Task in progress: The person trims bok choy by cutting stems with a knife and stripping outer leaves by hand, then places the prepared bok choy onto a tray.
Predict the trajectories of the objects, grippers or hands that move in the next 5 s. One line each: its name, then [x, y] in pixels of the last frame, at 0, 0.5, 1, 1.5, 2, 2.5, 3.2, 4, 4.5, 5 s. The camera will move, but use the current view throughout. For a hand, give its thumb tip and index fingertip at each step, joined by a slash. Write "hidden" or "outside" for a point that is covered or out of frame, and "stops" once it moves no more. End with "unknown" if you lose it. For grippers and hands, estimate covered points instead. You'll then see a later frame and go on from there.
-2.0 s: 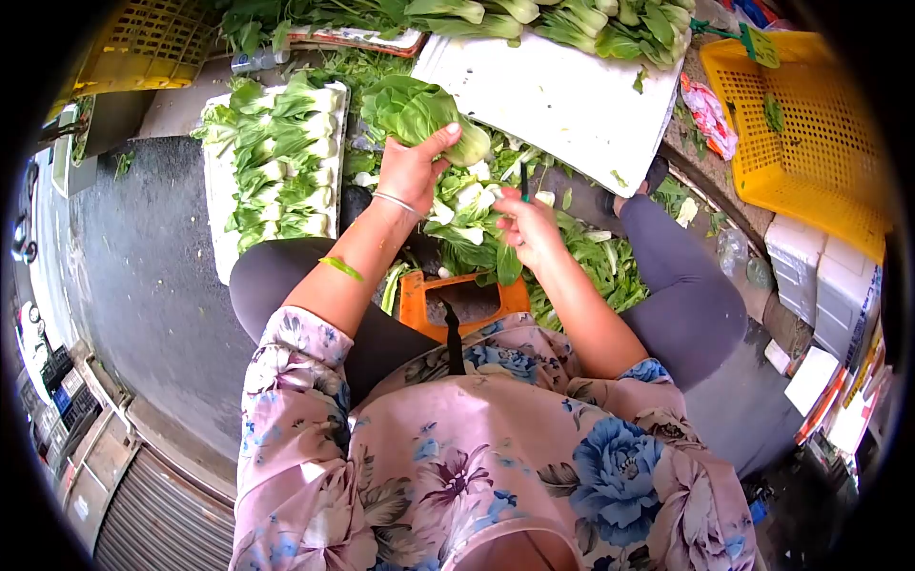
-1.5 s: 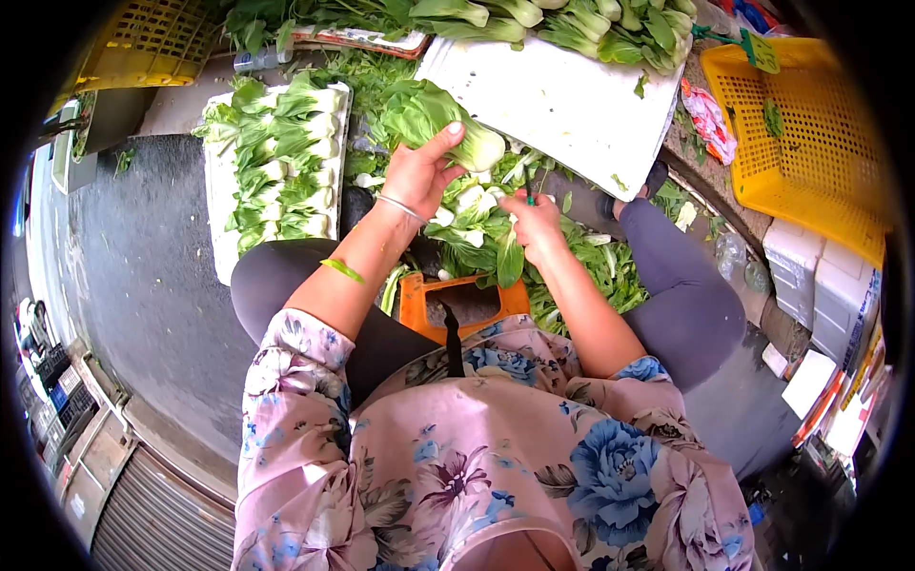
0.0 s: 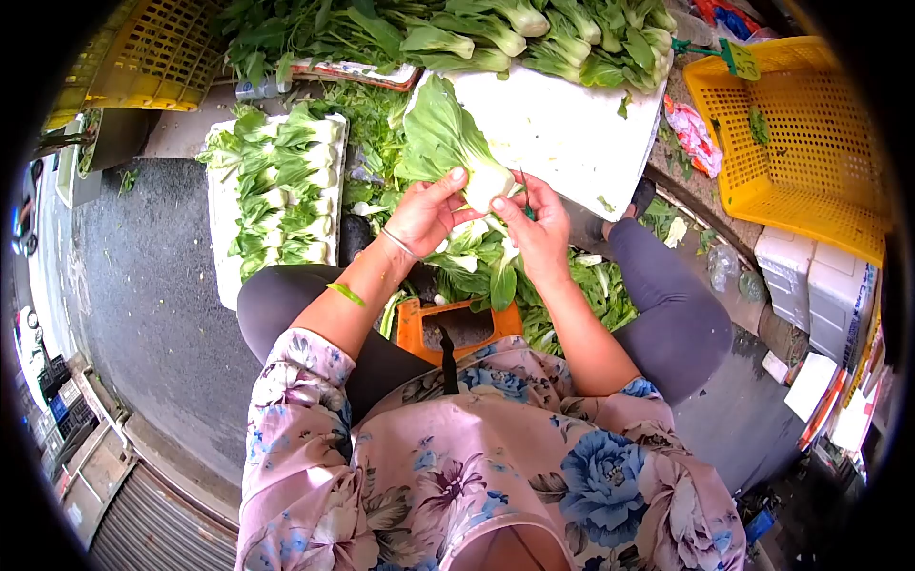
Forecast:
small knife with green handle: [526, 204] [534, 185] [482, 214] [493, 134] [504, 58] [496, 64] [452, 163] [478, 217] [477, 191] [476, 153]
large bok choy head: [457, 147] [437, 145] [191, 204] [226, 175] [220, 181] [219, 190] stops
small bok choy head: [440, 43] [440, 43] [440, 43] [440, 43] [440, 43] [419, 67] [434, 169] [430, 172] [401, 149] [412, 149]
slender bok choy head: hidden hidden hidden hidden hidden hidden [453, 55] [453, 55] [451, 55] [420, 131]
left hand: [454, 167]/[478, 170] [448, 152]/[468, 164] [196, 198]/[209, 204] [223, 182]/[221, 193] [229, 193]/[229, 210] [312, 153]/[309, 110] [444, 186]/[432, 158] [433, 188]/[423, 164] [416, 160]/[397, 150] [431, 169]/[412, 135]
right hand: [505, 194]/[510, 182] [509, 190]/[509, 181] [471, 220]/[469, 221] [456, 214]/[456, 217] [483, 49]/[486, 61] [456, 73]/[470, 58] [455, 181]/[458, 149] [468, 221]/[475, 220] [490, 48]/[507, 65] [435, 161]/[455, 124]

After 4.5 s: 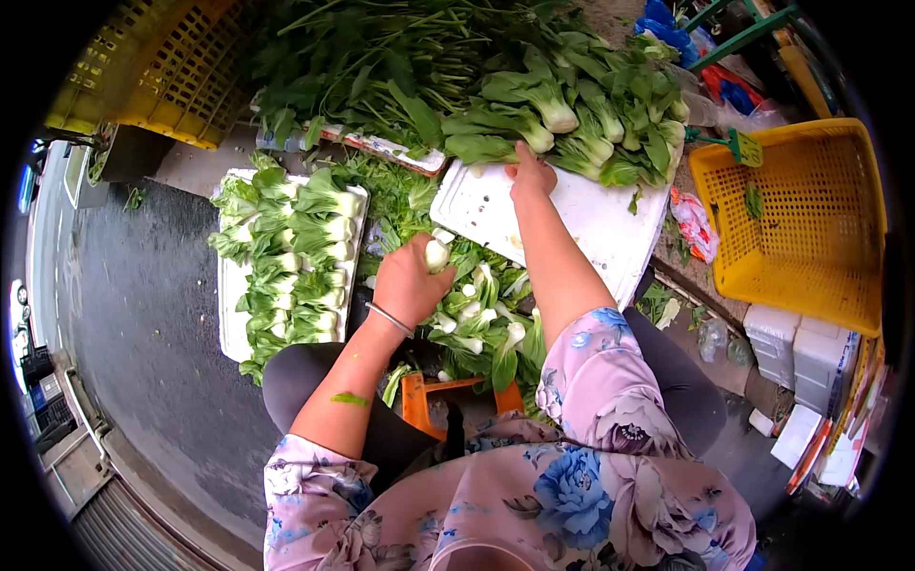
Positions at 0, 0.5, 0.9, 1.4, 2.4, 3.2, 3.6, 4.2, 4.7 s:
small knife with green handle: [501, 296] [510, 271] [477, 281] [482, 285] [488, 293] [521, 282] [545, 277] [543, 196] [543, 201]
small bok choy head: [436, 254] [451, 261] [443, 264] [429, 271] [449, 289] [448, 276] [431, 260] [435, 264] [458, 279]
slender bok choy head: [483, 148] [476, 267] [482, 281] [455, 296] [471, 314] [476, 325] [490, 328] [457, 289] [472, 290]
bok choy head: [503, 123] [503, 123] [503, 123] [503, 123] [503, 123] [503, 123] [503, 123] [503, 123] [486, 198]
left hand: [452, 269]/[433, 255] [468, 283]/[454, 250] [470, 291]/[452, 262] [460, 304]/[442, 273] [460, 315]/[454, 286] [479, 305]/[465, 281] [461, 284]/[431, 257] [463, 291]/[457, 272] [458, 289]/[462, 267]
right hand: [518, 142]/[531, 157] [472, 276]/[492, 239] [481, 295]/[497, 248] [479, 293]/[481, 266] [490, 301]/[479, 301] [493, 298]/[491, 269] [525, 277]/[516, 265] [554, 152]/[539, 163] [503, 215]/[514, 186]

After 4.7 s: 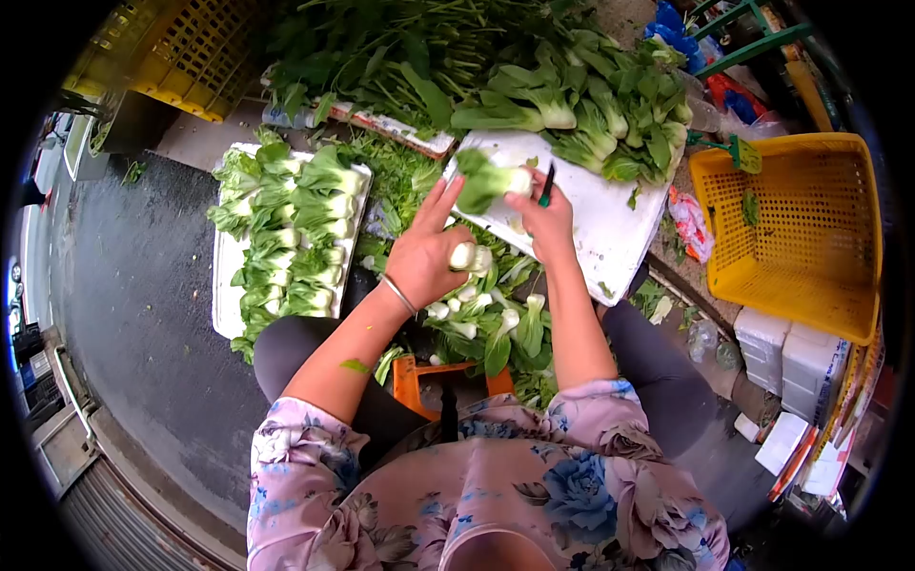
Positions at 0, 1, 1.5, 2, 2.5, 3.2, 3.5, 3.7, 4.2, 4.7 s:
small knife with green handle: [548, 187] [508, 231] [549, 147] [544, 211] [553, 242] [546, 289] [545, 277] [546, 279] [561, 272] [564, 260]
small bok choy head: [462, 256] [454, 274] [443, 240] [467, 287] [483, 322] [497, 328] [496, 326] [496, 327] [489, 341] [443, 332]
slender bok choy head: [480, 261] [481, 284] [471, 251] [481, 296] [489, 338] [510, 349] [507, 348] [509, 350] [498, 362] [477, 331]
bok choy head: [493, 180] [483, 246] [460, 216] [485, 269] [508, 312] [527, 322] [526, 320] [528, 322] [520, 336] [500, 307]
plump bok choy head: [540, 101] [540, 101] [538, 92] [500, 185] [511, 268] [540, 279] [538, 277] [537, 280] [532, 297] [534, 332]
left hand: [461, 265]/[467, 244] [470, 297]/[473, 267] [463, 265]/[453, 201] [451, 276]/[480, 250] [470, 315]/[505, 292] [500, 347]/[531, 297] [500, 342]/[527, 296] [501, 342]/[529, 298] [489, 355]/[522, 314] [452, 316]/[506, 286]
right hand: [509, 197]/[521, 170] [510, 243]/[505, 228] [568, 106]/[558, 117] [524, 204]/[528, 204] [523, 256]/[525, 259] [542, 296]/[557, 245] [539, 289]/[547, 242] [541, 290]/[542, 250] [566, 283]/[550, 266] [549, 274]/[533, 258]

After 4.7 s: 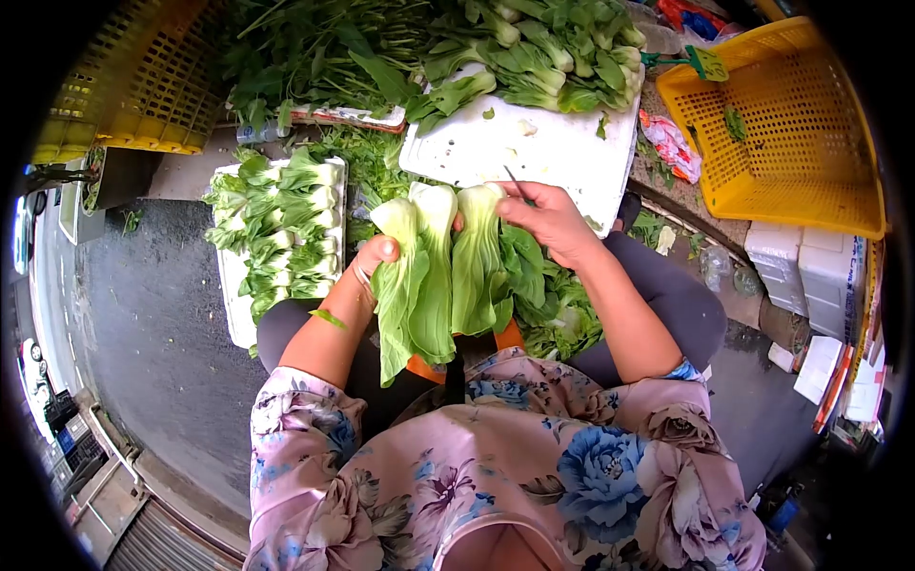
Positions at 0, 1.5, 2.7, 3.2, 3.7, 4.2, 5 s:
small knife with green handle: [516, 186] [553, 178] [464, 220] [470, 220] [515, 167] [557, 120] [476, 173]
small bok choy head: [399, 271] [415, 188] [230, 245] hidden hidden hidden hidden
slender bok choy head: [432, 264] [413, 163] [232, 257] hidden hidden hidden hidden
plump bok choy head: [479, 250] [346, 177] hidden hidden hidden hidden hidden
thick bok choy head: hidden hidden hidden hidden [534, 74] [528, 70] [456, 159]
left hand: [396, 250]/[458, 220] [380, 158]/[404, 144] [234, 262]/[242, 248] [229, 275]/[231, 253] [383, 221]/[384, 235] [417, 162]/[441, 153] [471, 180]/[466, 150]
right hand: [499, 201]/[489, 193] [535, 189]/[524, 185] [457, 220]/[458, 223] [455, 228]/[461, 226] [559, 86]/[570, 85] [554, 80]/[554, 84] [470, 181]/[488, 136]

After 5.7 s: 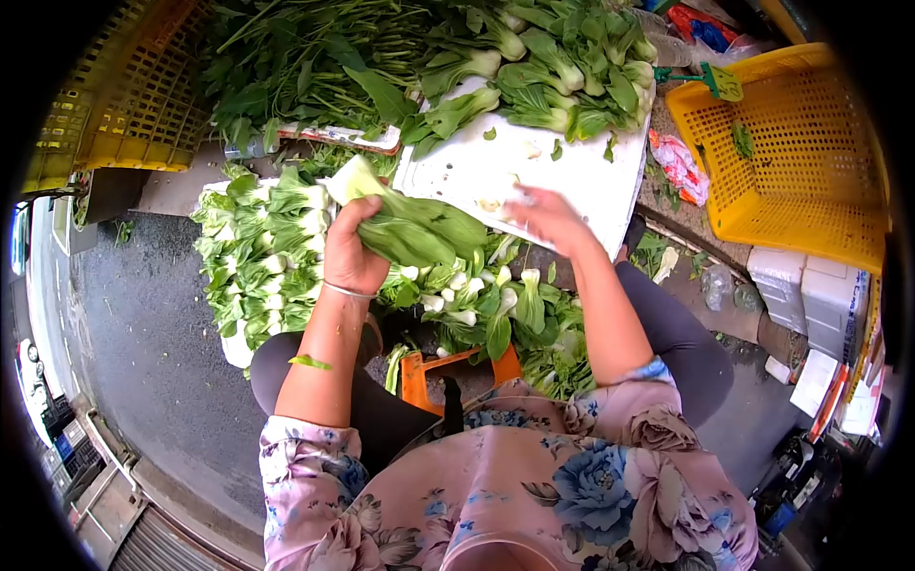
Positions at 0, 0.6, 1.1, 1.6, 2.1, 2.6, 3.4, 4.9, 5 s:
small knife with green handle: hidden hidden [515, 266] [465, 257] [458, 255] [443, 254] hidden [443, 222] [443, 224]
thick bok choy head: [393, 214] [406, 212] [427, 234] [408, 245] [391, 256] [372, 255] [401, 248] [401, 235] [401, 235]
leafy bok choy head: [540, 110] [529, 149] [481, 244] [461, 255] [434, 275] [417, 265] [451, 333] stops
long bok choy head: [453, 116] [453, 116] [453, 116] [453, 116] [453, 116] [453, 116] [453, 116] [460, 194] [460, 195]
left hand: [372, 194]/[381, 180] [427, 225]/[419, 192] [460, 271]/[455, 219] [437, 280]/[434, 234] [412, 290]/[417, 243] [401, 288]/[411, 242] [413, 267]/[394, 240] [427, 259]/[411, 222] [428, 260]/[413, 222]
right hand: [501, 205]/[515, 193] [550, 149]/[567, 153] [486, 264]/[514, 203] [476, 275]/[481, 221] [469, 274]/[453, 247] [462, 265]/[441, 257] [499, 200]/[503, 213] [446, 238]/[461, 192] [445, 239]/[456, 194]

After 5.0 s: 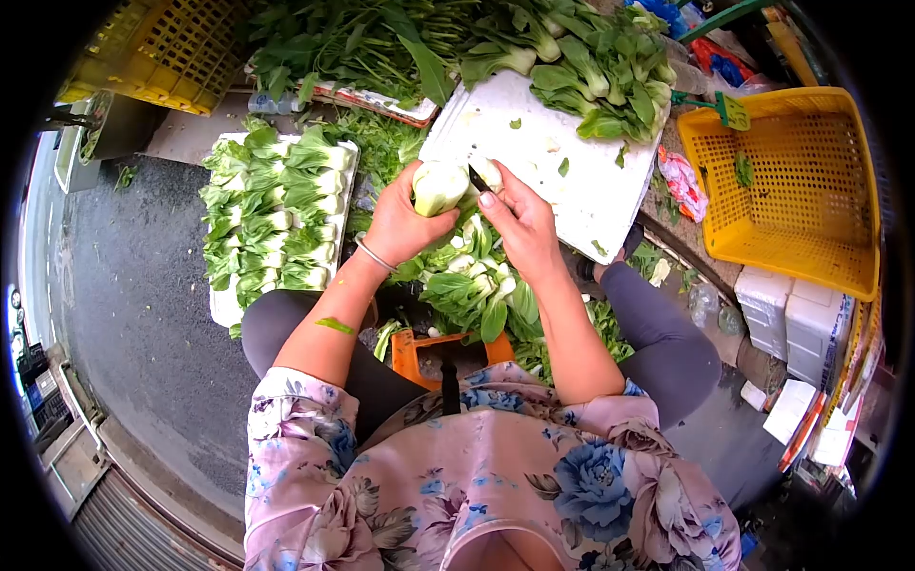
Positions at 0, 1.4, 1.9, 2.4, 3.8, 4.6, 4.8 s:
small knife with green handle: [480, 183] [514, 219] [503, 267] [538, 213] [295, 221] hidden hidden
thick bok choy head: [437, 188] [426, 203] [384, 177] [442, 187] [219, 269] [230, 269] [229, 270]
long bok choy head: [482, 174] [453, 180] [405, 160] [469, 163] [231, 248] stops
right hand: [484, 194]/[494, 160] [483, 214]/[486, 203] [476, 259]/[481, 252] [530, 190]/[517, 181] [266, 242]/[280, 178] [400, 269]/[405, 258] [397, 273]/[405, 260]

